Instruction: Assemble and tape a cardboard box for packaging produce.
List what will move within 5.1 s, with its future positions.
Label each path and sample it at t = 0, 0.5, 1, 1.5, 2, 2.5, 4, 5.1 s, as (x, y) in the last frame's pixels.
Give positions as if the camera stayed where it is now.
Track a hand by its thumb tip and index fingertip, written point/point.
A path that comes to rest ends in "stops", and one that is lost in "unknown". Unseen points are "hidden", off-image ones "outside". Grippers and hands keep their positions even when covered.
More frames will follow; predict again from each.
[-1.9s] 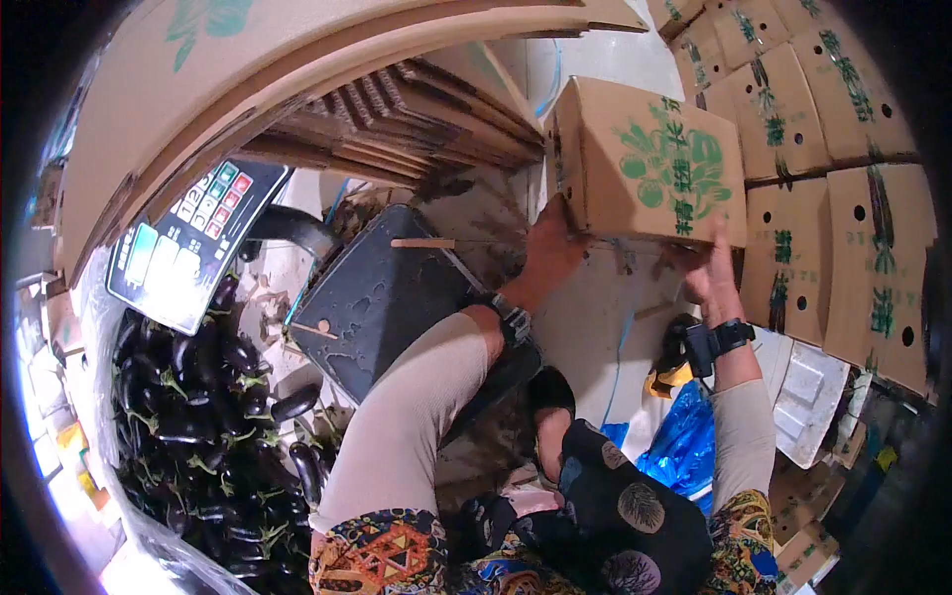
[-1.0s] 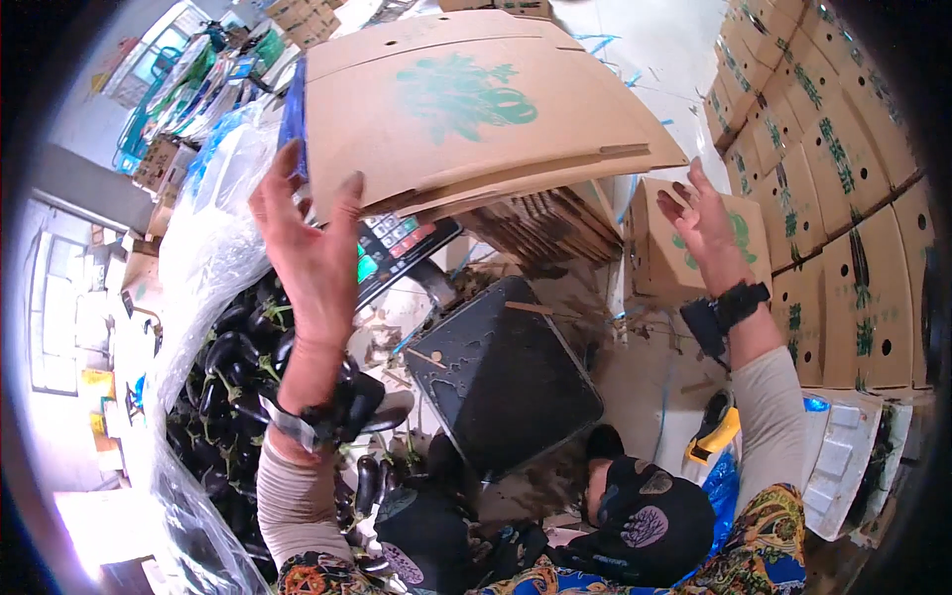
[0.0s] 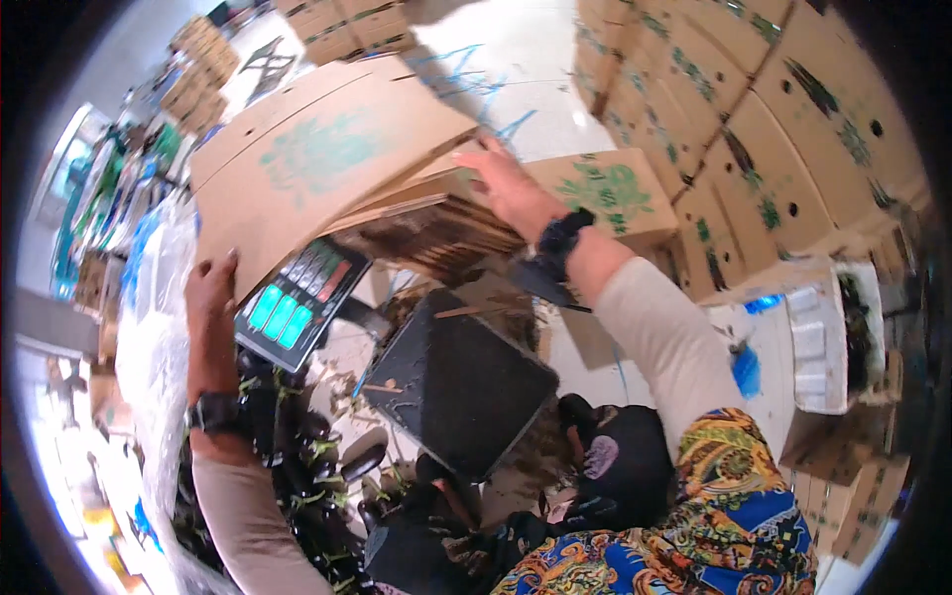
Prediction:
foldable cardboard box: (320, 164) (314, 228) (350, 276) (385, 415) (374, 424) (395, 397) (468, 258) (468, 258)
left hand: (233, 253)/(230, 259) (216, 356)/(227, 334) (231, 486)/(226, 466) (278, 415)/(260, 382) (331, 423)/(329, 404) (414, 485)/(413, 480) (780, 306)/(783, 227) (828, 269)/(822, 174)
right hand: (453, 153)/(474, 132) (454, 195)/(473, 167) (522, 333)/(509, 266) (535, 462)/(543, 441) (520, 489)/(513, 444) (522, 454)/(522, 428) (602, 243)/(623, 217) (600, 258)/(613, 235)

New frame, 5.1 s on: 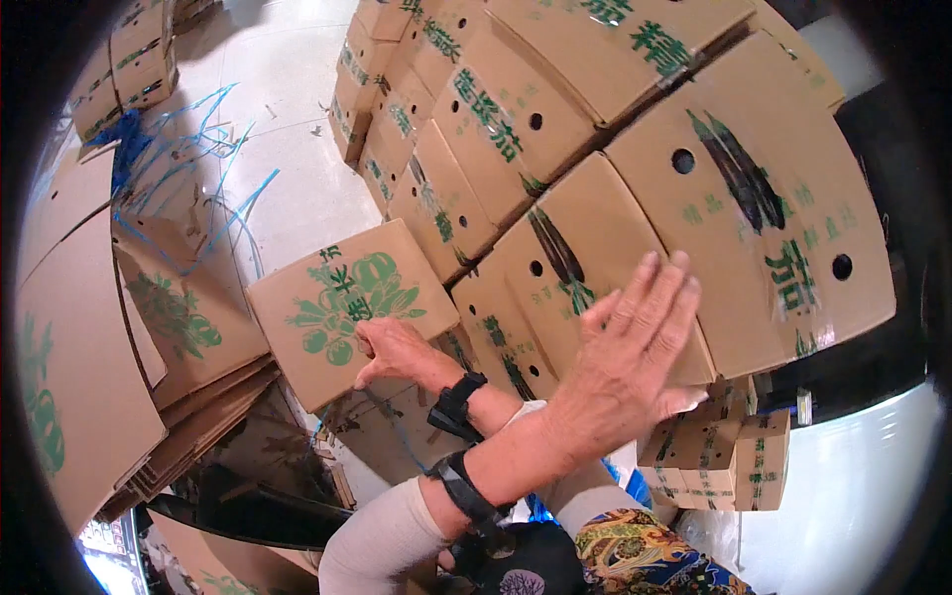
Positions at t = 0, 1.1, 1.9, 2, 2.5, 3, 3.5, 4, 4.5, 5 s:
foldable cardboard box: (238, 565) (238, 565) (238, 565) (238, 565) (238, 565) (238, 565) (238, 565) (238, 565) (284, 572) (307, 570)
left hand: (683, 399)/(693, 288) (582, 201)/(535, 135) (671, 103)/(599, 28) (648, 59)/(569, 4) (623, 221)/(577, 135) (495, 245)/(458, 225) (450, 178)/(421, 175) (486, 308)/(470, 293) (315, 552)/(304, 525) outside/(232, 591)
right hand: (360, 384)/(369, 346) (367, 368)/(371, 348) (375, 394)/(374, 356) (365, 394)/(361, 353) (360, 379)/(370, 354) (362, 390)/(375, 354) (384, 373)/(380, 345) (365, 377)/(381, 351) (337, 501)/(321, 466) (364, 545)/(351, 517)

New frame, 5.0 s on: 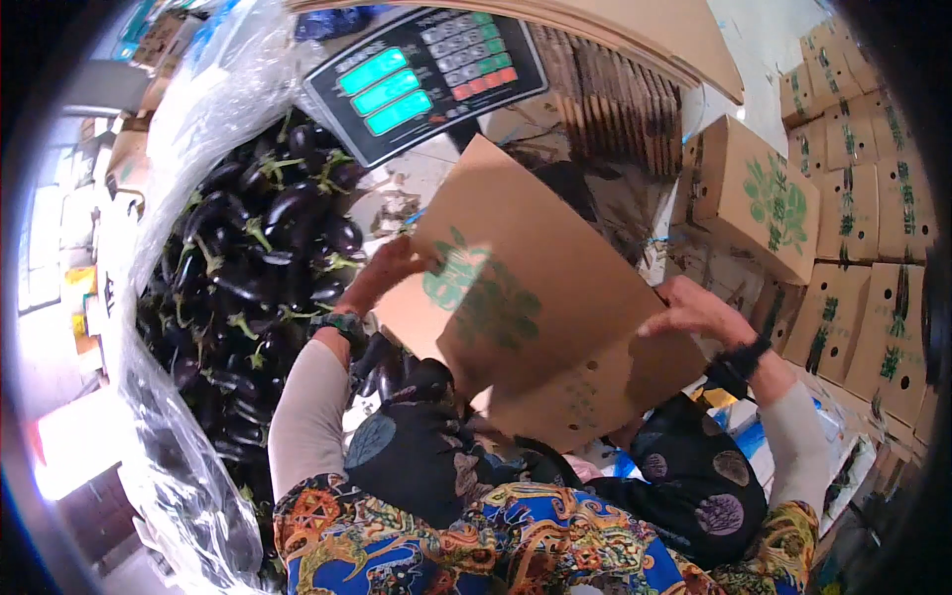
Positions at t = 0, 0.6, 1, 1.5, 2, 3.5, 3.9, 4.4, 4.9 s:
foldable cardboard box: (535, 305) (445, 520) (491, 496) (533, 482) (538, 474) (545, 411) (554, 395) (564, 356) (547, 366)
left hand: (425, 269)/(420, 255) (352, 198)/(374, 131) (381, 179)/(363, 113) (424, 187)/(369, 96) (308, 260)/(298, 239) (457, 328)/(453, 314) (346, 360)/(370, 239) (420, 189)/(414, 158) (368, 152)/(436, 141)
right hand: (639, 331)/(639, 307) (640, 534)/(640, 489) (565, 512)/(580, 391) (601, 466)/(594, 387) (710, 336)/(719, 312) (580, 346)/(546, 294) (553, 338)/(505, 290) (678, 306)/(715, 237) (594, 374)/(606, 268)

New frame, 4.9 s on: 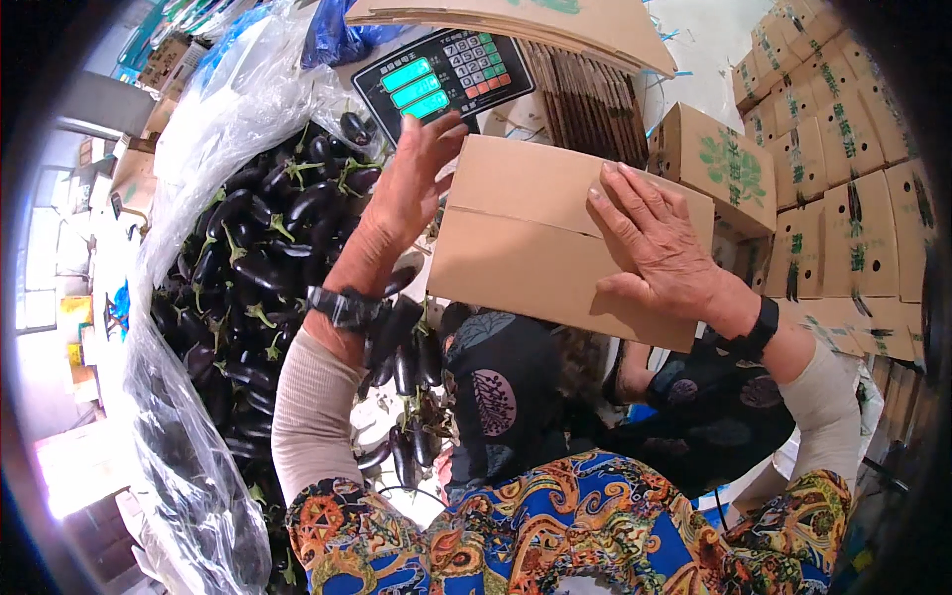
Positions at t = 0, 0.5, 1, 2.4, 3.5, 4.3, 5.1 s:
foldable cardboard box: (568, 241) (581, 247) (547, 238) (565, 241) (551, 244) stops
yellow tape dispenser with tape roll: (727, 330) (727, 330) (727, 330) (770, 207) (624, 185) (665, 169) (673, 164)
left hand: (422, 119)/(462, 124) (486, 152)/(488, 139) (471, 132)/(460, 135) (485, 149)/(485, 141) (528, 166)/(545, 177) (587, 190)/(592, 187) (597, 166)/(603, 174)
right hand: (602, 278)/(598, 194) (604, 272)/(594, 204) (741, 257)/(745, 254) (783, 249)/(775, 205) (639, 238)/(648, 170) (669, 236)/(674, 155) (678, 227)/(689, 136)

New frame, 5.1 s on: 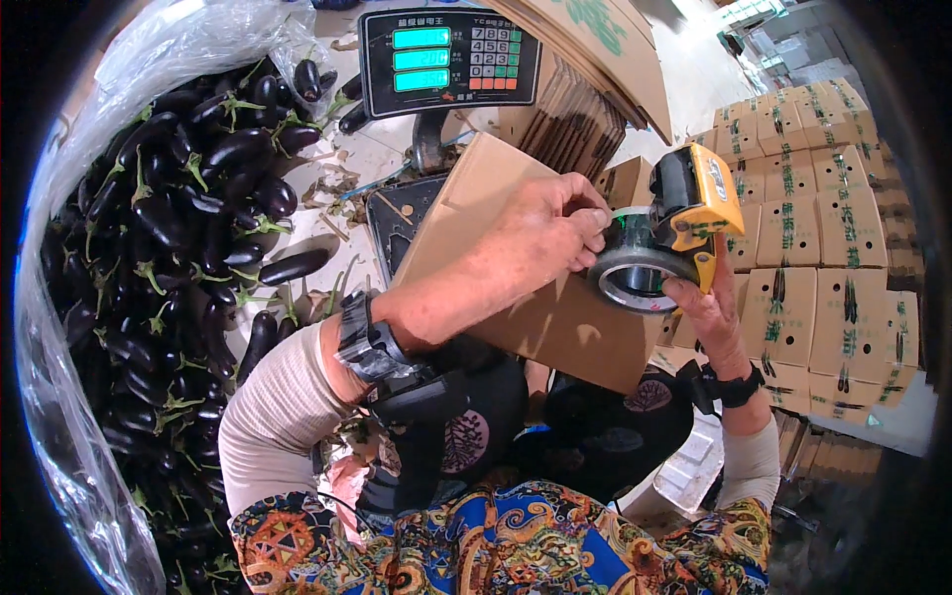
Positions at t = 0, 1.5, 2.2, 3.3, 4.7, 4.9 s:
yellow tape dispenser with tape roll: (669, 231) (682, 219) (657, 211) (585, 221) (583, 245) (582, 252)
left hand: (606, 212)/(604, 219) (628, 295)/(619, 218) (613, 374)/(553, 302) (571, 410)/(590, 337) (560, 419)/(585, 353) (555, 407)/(567, 356)
right hand: (661, 288)/(686, 210) (721, 300)/(720, 207) (632, 241)/(640, 172) (583, 229)/(552, 183) (576, 263)/(567, 217) (568, 279)/(564, 233)

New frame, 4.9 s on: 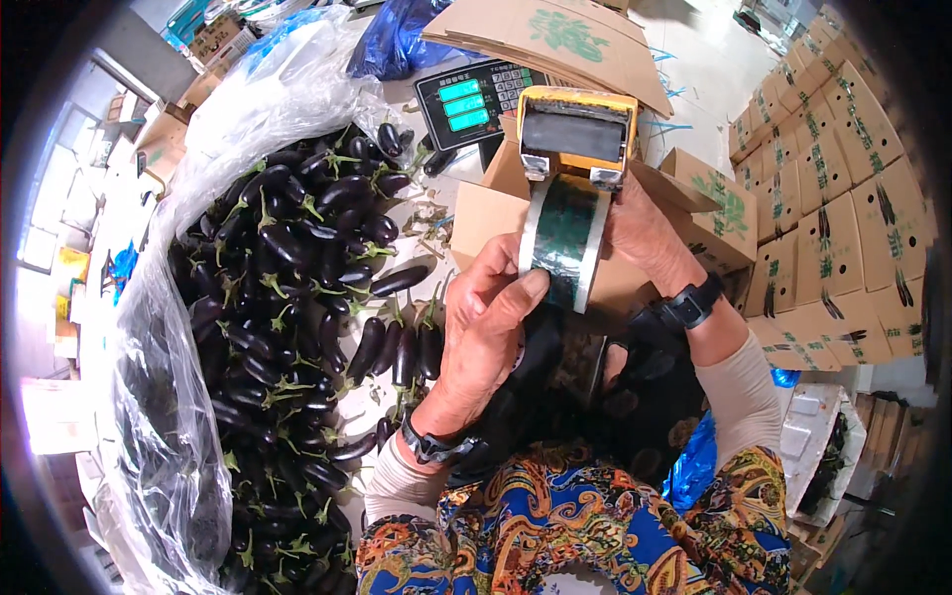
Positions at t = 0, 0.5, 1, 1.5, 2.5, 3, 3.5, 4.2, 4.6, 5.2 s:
yellow tape dispenser with tape roll: (571, 193) (580, 193) (573, 192) (566, 194) (570, 196) (561, 201) (562, 201) (566, 200) (552, 249) (542, 216)
left hand: (541, 274)/(550, 244) (538, 274)/(555, 234) (534, 272)/(546, 240) (533, 269)/(540, 242) (525, 274)/(544, 233) (523, 268)/(530, 253) (542, 260)/(532, 252) (488, 279)/(485, 284) (481, 276)/(483, 282) (471, 285)/(467, 285)
right hand: (563, 213)/(557, 185) (573, 200)/(565, 175) (564, 209)/(559, 182) (561, 208)/(558, 182) (569, 205)/(564, 178) (566, 210)/(557, 188) (563, 212)/(555, 191) (564, 227)/(561, 170) (537, 250)/(555, 191) (549, 237)/(555, 186)

